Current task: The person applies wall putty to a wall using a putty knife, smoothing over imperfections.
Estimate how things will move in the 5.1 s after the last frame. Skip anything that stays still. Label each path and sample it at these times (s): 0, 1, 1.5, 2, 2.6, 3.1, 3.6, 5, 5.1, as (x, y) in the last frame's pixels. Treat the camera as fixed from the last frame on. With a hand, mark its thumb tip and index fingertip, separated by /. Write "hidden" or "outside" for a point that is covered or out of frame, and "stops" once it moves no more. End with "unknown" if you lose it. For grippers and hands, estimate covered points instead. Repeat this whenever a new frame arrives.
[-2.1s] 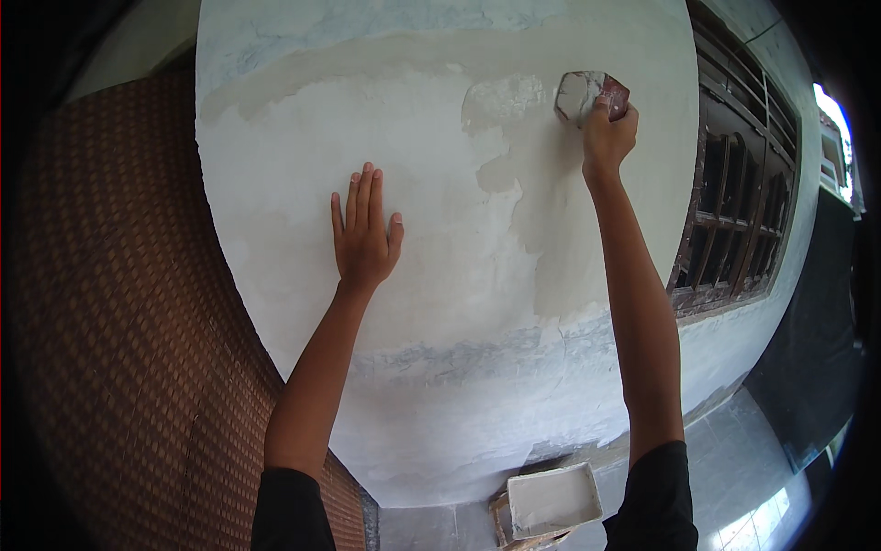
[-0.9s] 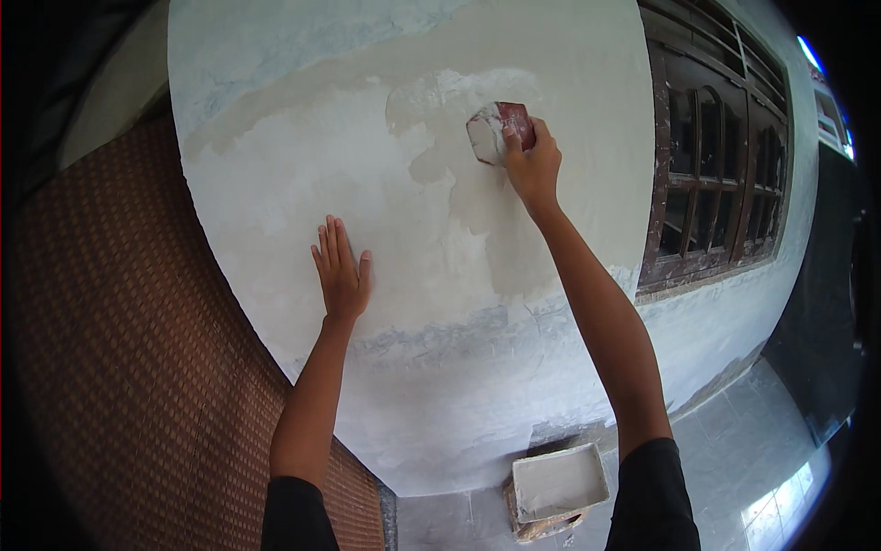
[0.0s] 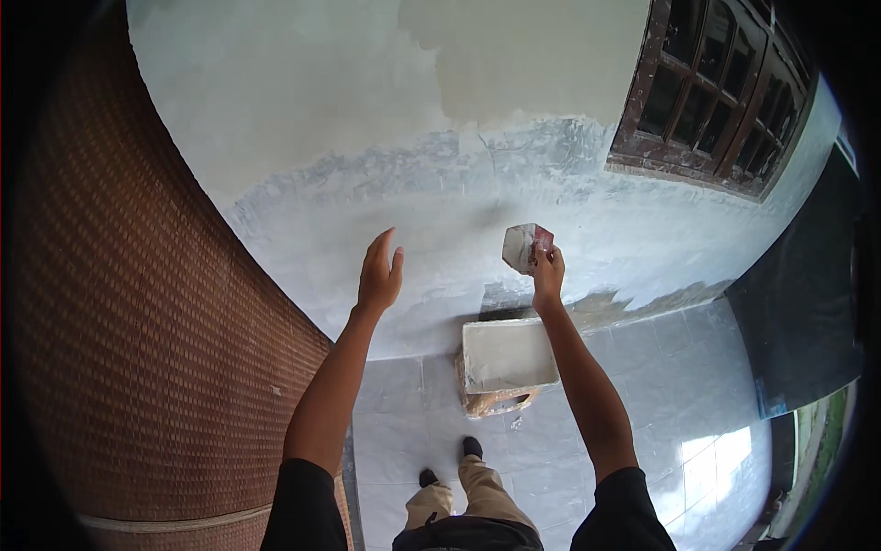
red putty scraper: (527, 248) (521, 369) (485, 378) (481, 394) (483, 383) (494, 380) (512, 351) (445, 27) (445, 11)
left hand: (398, 250)/(391, 228) (461, 387)/(452, 382) (468, 394)/(457, 386) (461, 391)/(460, 385) (463, 392)/(461, 386) (450, 394)/(448, 388) (427, 376)/(428, 366) (294, 71)/(279, 50) (295, 60)/(277, 37)
right hand: (538, 243)/(535, 242) (528, 366)/(528, 361) (494, 380)/(489, 376) (490, 393)/(486, 390) (488, 378)/(485, 375) (495, 372)/(493, 371) (520, 345)/(508, 343) (466, 28)/(458, 22) (463, 13)/(457, 6)

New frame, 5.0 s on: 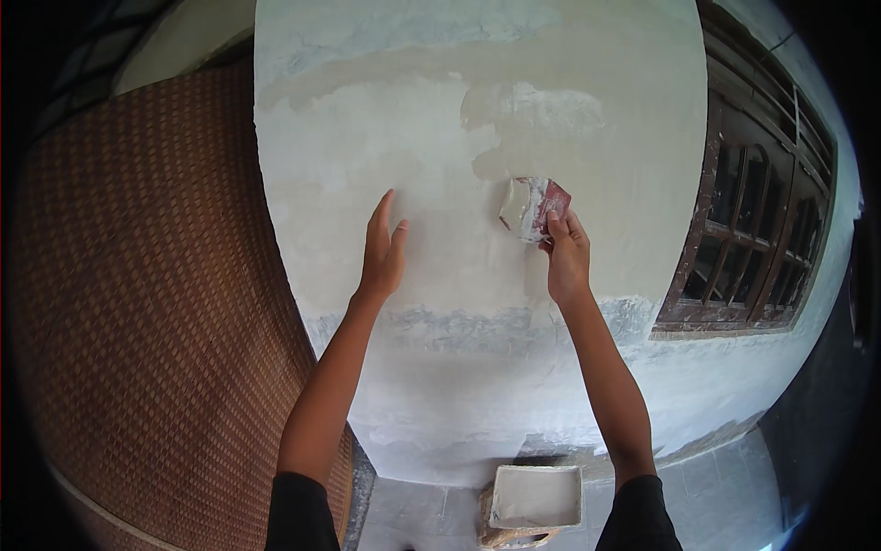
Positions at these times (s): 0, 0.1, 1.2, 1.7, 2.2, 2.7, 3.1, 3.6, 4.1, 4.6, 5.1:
red putty scraper: (534, 208) (536, 192) (509, 223) (533, 202) (560, 165) (556, 177) (567, 174) (555, 172) (521, 175) (575, 173) (533, 185)
right hand: (551, 213)/(544, 203) (551, 198)/(545, 188) (511, 249)/(504, 229) (536, 214)/(539, 198) (557, 171)/(576, 155) (557, 180)/(575, 166) (560, 181)/(579, 169) (548, 179)/(567, 166) (536, 175)/(556, 161) (566, 176)/(584, 170) (543, 187)/(562, 175)

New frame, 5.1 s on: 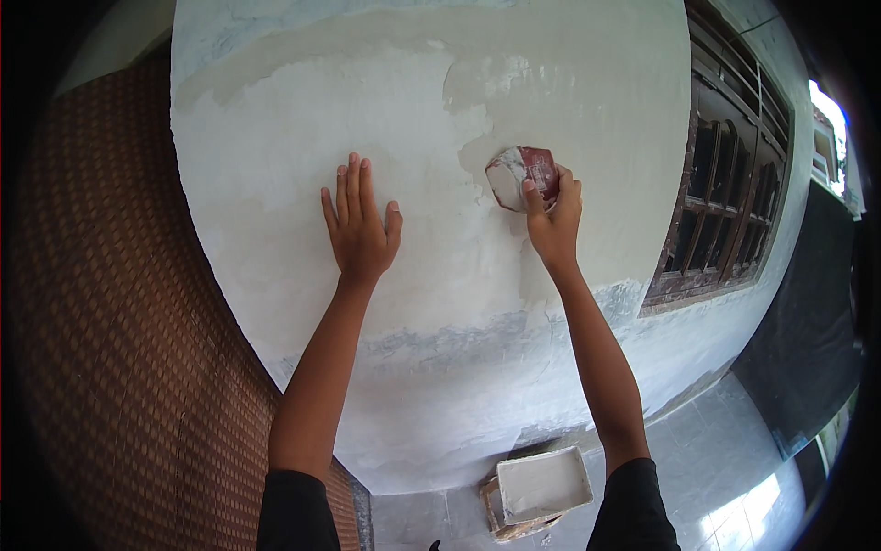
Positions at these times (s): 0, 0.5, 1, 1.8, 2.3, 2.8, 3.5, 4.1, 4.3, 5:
red putty scraper: (522, 178) (569, 153) (510, 167) (511, 172) (568, 152) (594, 157) (566, 179) (509, 197) (590, 187) (570, 306)
right hand: (535, 179)/(552, 165) (560, 157)/(574, 150) (529, 166)/(546, 152) (526, 177)/(543, 161) (568, 158)/(582, 152) (590, 163)/(598, 161) (572, 185)/(583, 176) (523, 200)/(537, 181) (591, 192)/(598, 190) (580, 308)/(577, 304)

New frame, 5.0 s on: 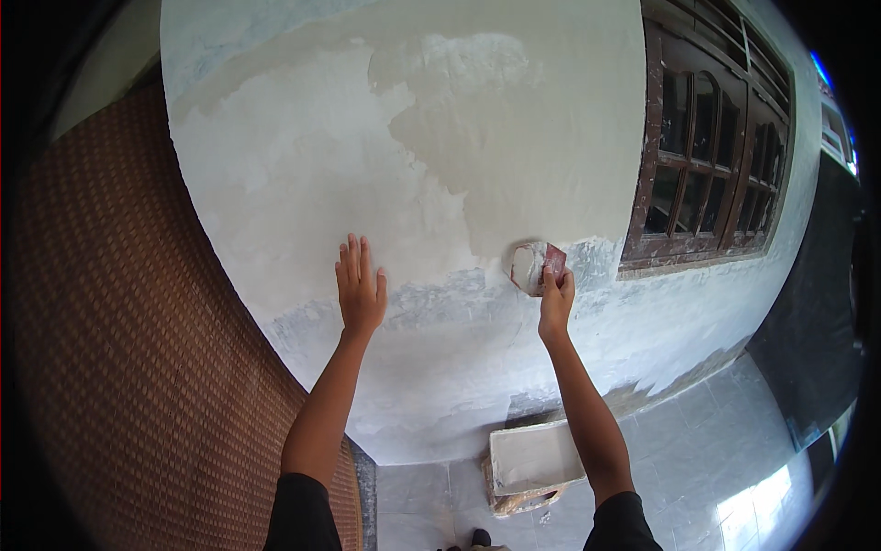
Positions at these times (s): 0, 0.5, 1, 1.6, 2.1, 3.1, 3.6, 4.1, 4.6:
red putty scraper: (537, 267) (538, 377) (556, 458) (522, 477) (514, 479) (507, 482) (506, 478) (505, 478) (500, 436)
left hand: (377, 272)/(362, 239) (411, 382)/(403, 357) (452, 464)/(443, 451) (487, 503)/(478, 494) (494, 502)/(485, 492) unknown
right hand: (547, 268)/(546, 265) (548, 375)/(545, 374) (564, 454)/(564, 453) (528, 476)/(530, 473) (520, 478)/(522, 474) (512, 480)/(514, 477) (512, 476)/(512, 474) (510, 476)/(508, 476) (509, 439)/(505, 433)

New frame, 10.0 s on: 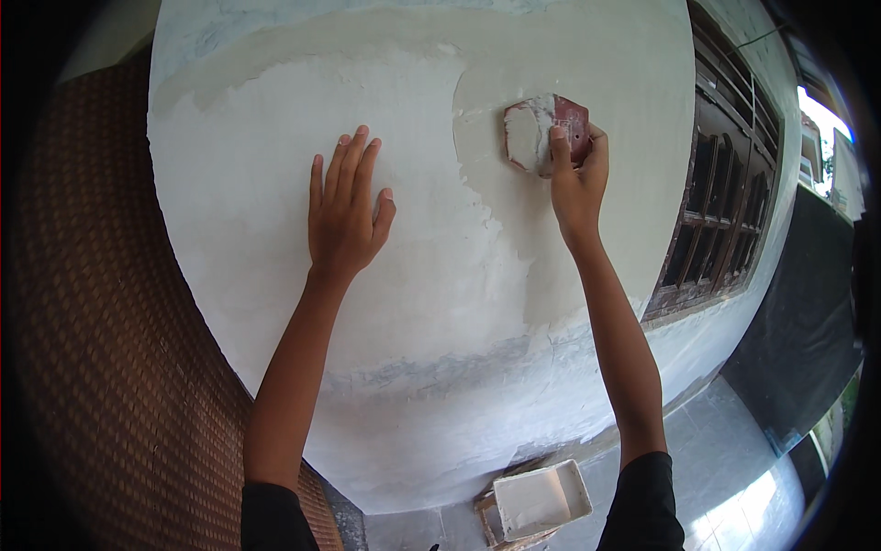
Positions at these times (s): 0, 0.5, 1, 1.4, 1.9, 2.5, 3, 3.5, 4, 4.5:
red putty scraper: (546, 135) (551, 136) (521, 144) (495, 124) (545, 129) (568, 143) (531, 154) (527, 140) (498, 139) (529, 129)
right hand: (556, 129)/(567, 127) (562, 127)/(573, 122) (528, 143)/(547, 128) (502, 122)/(522, 103) (559, 123)/(566, 119) (580, 139)/(589, 136) (543, 152)/(555, 141) (537, 139)/(554, 129) (507, 139)/(524, 122) (542, 127)/(553, 116)

